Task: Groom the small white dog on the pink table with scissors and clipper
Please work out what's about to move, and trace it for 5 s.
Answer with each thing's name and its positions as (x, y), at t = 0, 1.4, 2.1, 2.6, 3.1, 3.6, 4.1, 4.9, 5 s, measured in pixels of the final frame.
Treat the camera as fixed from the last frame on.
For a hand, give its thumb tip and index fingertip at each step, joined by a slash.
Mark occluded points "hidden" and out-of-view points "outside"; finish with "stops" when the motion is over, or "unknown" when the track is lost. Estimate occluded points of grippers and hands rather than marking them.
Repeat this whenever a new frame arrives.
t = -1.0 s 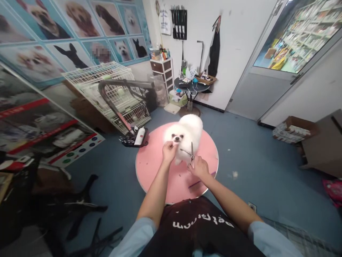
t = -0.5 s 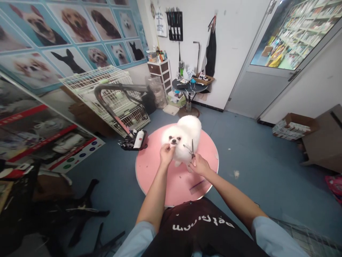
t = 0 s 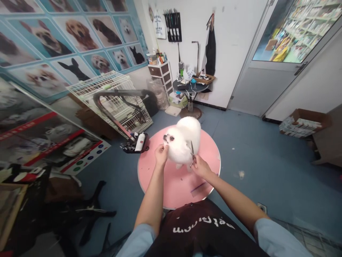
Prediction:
metal grooming scissors: (193, 154) (190, 150) (185, 136) (194, 138) (193, 141) (192, 167) (200, 186) (190, 181) (195, 183)
purple grooming comb: (200, 188) (200, 188) (200, 188) (200, 188) (200, 188) (200, 188) (200, 188) (180, 175) (180, 185)
left hand: (167, 146)/(167, 149) (169, 152)/(166, 157) (168, 149)/(170, 148) (169, 148)/(170, 149) (192, 152)/(193, 156) (183, 160)/(180, 164) (171, 166)/(170, 167) stops
right hand: (193, 164)/(192, 158) (193, 158)/(192, 152) (188, 139)/(187, 141) (192, 144)/(192, 147) (194, 148)/(193, 150) (187, 176)/(188, 176) (205, 185)/(204, 184) (179, 178)/(180, 181) (184, 182)/(186, 179)

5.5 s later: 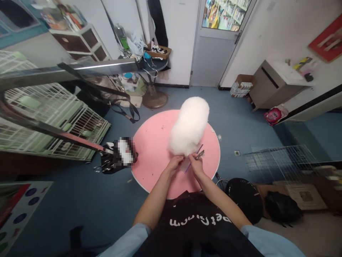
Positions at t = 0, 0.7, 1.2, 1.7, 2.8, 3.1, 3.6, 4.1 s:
metal grooming scissors: (199, 155) (207, 146) (205, 133) (209, 128) (195, 150) (197, 156) (204, 148) (204, 146)
purple grooming comb: (192, 159) (200, 158) (203, 148) (205, 142) (200, 163) stops
left hand: (187, 157)/(185, 159) (196, 152)/(195, 151) (198, 144)/(197, 143) (192, 142)/(191, 144) (186, 153)/(186, 156) (193, 152)/(193, 156) (193, 153)/(191, 155) (194, 150)/(193, 152)
right hand: (189, 154)/(189, 158) (198, 150)/(200, 153) (200, 143)/(202, 143) (202, 138)/(202, 139) (194, 148)/(193, 150) (194, 154)/(194, 156) (193, 153)/(194, 156) (197, 151)/(199, 154)

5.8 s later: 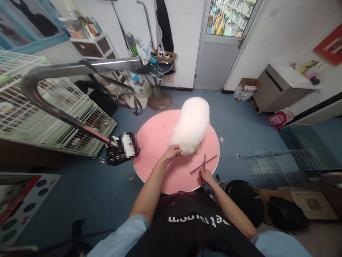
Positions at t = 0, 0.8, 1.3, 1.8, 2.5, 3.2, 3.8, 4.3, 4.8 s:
metal grooming scissors: (204, 165) (196, 150) (196, 152) (198, 152) (196, 152) (197, 142) (218, 167) (203, 165) (217, 160)
purple grooming comb: (203, 164) (203, 164) (203, 164) (203, 164) (203, 164) (203, 164) (203, 164) (200, 163) (203, 153)
right hand: (198, 164)/(198, 172) (197, 162)/(197, 157) (196, 163)/(198, 158) (197, 161)/(198, 156) (194, 162)/(194, 158) (202, 152)/(200, 149) (210, 174)/(214, 171) (210, 165)/(207, 163) (214, 157)/(213, 157)

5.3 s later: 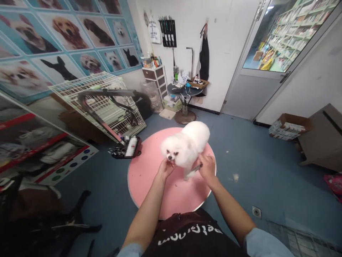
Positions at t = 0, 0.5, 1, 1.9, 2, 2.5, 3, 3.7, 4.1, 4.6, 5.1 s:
metal grooming scissors: (197, 168) (200, 188) (177, 162) (182, 165) (183, 169) (192, 163) (194, 158) (192, 154) (191, 151) (189, 148) (191, 154)
purple grooming comb: (201, 158) (202, 179) (202, 188) stops
left hand: (172, 156)/(172, 155) (167, 156)/(167, 155) (165, 147)/(164, 146) (181, 141)/(177, 142) (182, 140)/(177, 141) (183, 142)/(178, 143) (180, 142)/(177, 144) (177, 141)/(174, 144) stops
right hand: (199, 160)/(195, 154) (198, 187)/(197, 185) (171, 154)/(171, 158) (171, 167)/(173, 168) (173, 177)/(177, 171) (190, 174)/(188, 168) (195, 171)/(193, 166) (194, 165)/(193, 161) (195, 161)/(192, 158) (192, 158)/(190, 155) (195, 166)/(195, 163)

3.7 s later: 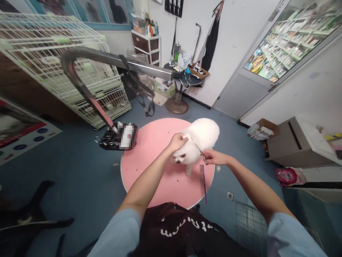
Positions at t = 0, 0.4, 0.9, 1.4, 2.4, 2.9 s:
metal grooming scissors: (202, 153) (202, 150) (201, 147) (200, 153) (200, 146) (204, 168)
left hand: (188, 138)/(184, 140) (187, 138)/(184, 140) (187, 138)/(184, 140) (187, 138)/(183, 140) (187, 138)/(184, 140) (191, 177)/(188, 177)
right hand: (205, 164)/(203, 160) (206, 161)/(202, 157) (205, 158)/(202, 154) (204, 165)/(204, 162) (205, 154)/(202, 152) (207, 179)/(206, 170)

